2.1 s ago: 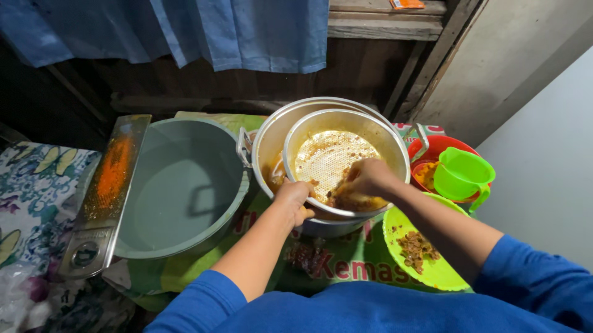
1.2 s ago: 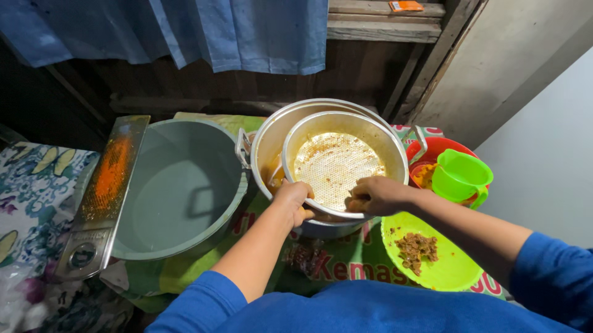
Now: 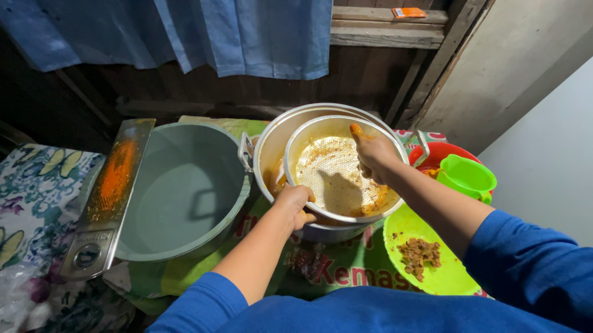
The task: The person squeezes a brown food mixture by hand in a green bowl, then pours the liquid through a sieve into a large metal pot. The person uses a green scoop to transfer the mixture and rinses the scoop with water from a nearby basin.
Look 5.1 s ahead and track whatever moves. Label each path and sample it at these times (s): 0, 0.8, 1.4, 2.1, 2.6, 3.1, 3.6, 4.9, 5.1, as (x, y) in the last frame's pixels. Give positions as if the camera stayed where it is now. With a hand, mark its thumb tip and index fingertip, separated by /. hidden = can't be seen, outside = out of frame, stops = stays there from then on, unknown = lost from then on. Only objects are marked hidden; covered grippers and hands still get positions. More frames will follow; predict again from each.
round metal sieve: (346, 169) (346, 169) (345, 170) (345, 169) (342, 169) (339, 167) (332, 161) (472, 200) (479, 201)
green plastic scoop with handle: (465, 179) (465, 179) (465, 179) (465, 179) (465, 179) (465, 179) (459, 185) outside outside
left hand: (314, 198)/(304, 179) (314, 199)/(305, 179) (314, 199)/(307, 180) (315, 199)/(306, 179) (312, 199)/(302, 178) (310, 198)/(301, 179) (304, 195)/(294, 179) (443, 214)/(434, 190) (456, 215)/(441, 199)
right hand: (354, 128)/(360, 153) (355, 147)/(358, 169) (424, 207)/(429, 216) (426, 228)/(443, 235) (433, 230)/(442, 222) (432, 231)/(440, 229) (458, 203)/(487, 195) outside outside

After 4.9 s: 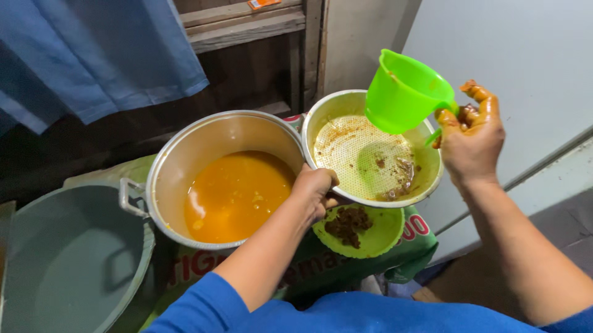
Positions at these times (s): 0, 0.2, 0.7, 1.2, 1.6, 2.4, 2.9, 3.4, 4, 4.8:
round metal sieve: (372, 150) (381, 147) (365, 146) (355, 140) (351, 130) stops
green plastic scoop with handle: (407, 93) (419, 90) (416, 108) (402, 115) (341, 126) (111, 230) (33, 272) (81, 248) (98, 261) (68, 265)
left hand: (338, 179)/(326, 159) (352, 173)/(339, 163) (352, 164)/(342, 158) (346, 163)/(341, 160) (339, 147)/(307, 144) (94, 253)/(104, 241) (32, 295)/(45, 288) (60, 297)/(60, 296) (73, 298)/(77, 293) (59, 276)/(80, 278)
right hand: (443, 112)/(461, 87) (450, 112)/(469, 87) (442, 123)/(457, 102) (427, 130)/(439, 112) (372, 142)/(384, 115) (154, 264)/(176, 248) (57, 274)/(80, 278) (97, 260)/(117, 247) (115, 268)/(136, 256) (106, 246)/(110, 252)

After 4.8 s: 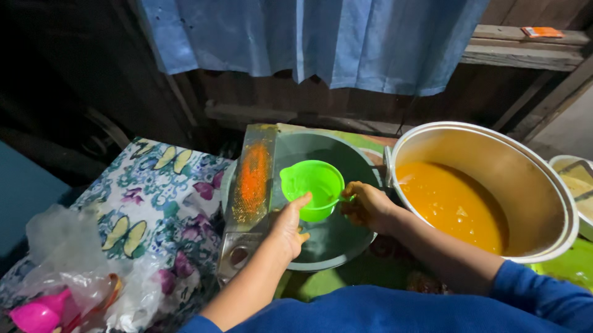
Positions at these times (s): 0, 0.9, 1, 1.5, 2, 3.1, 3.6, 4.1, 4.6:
green plastic scoop with handle: (312, 190) (400, 165) (425, 169) outside outside outside outside outside outside
left hand: (309, 195)/(299, 200) (385, 172)/(381, 161) (410, 174)/(403, 165) (574, 227)/(556, 208) outside outside/(580, 258) outside/(592, 244) outside outside
right hand: (347, 192)/(345, 197) (455, 166)/(433, 187) (480, 167)/(456, 188) outside outside (570, 264)/(546, 261) (574, 275)/(549, 268) (582, 261)/(567, 253) outside

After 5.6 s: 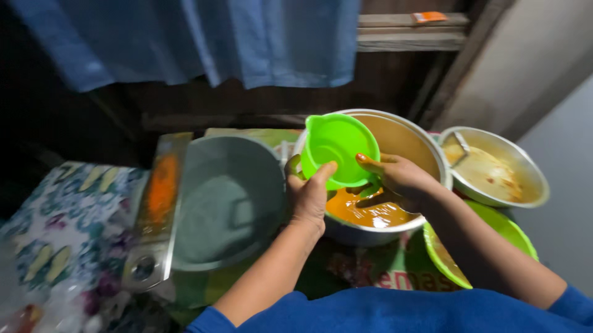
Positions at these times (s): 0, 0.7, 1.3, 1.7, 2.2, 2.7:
green plastic scoop with handle: (340, 151) (266, 173) (265, 208) (242, 196) (248, 189) (310, 155)
left hand: (331, 161)/(316, 150) (245, 213)/(228, 206) (242, 217)/(229, 198) (235, 214)/(221, 194) (218, 178)/(202, 173) (281, 137)/(264, 127)
right hand: (359, 156)/(350, 164) (271, 194)/(265, 161) (277, 204)/(284, 192) (268, 196)/(268, 186) (272, 189)/(270, 177) (339, 161)/(337, 153)

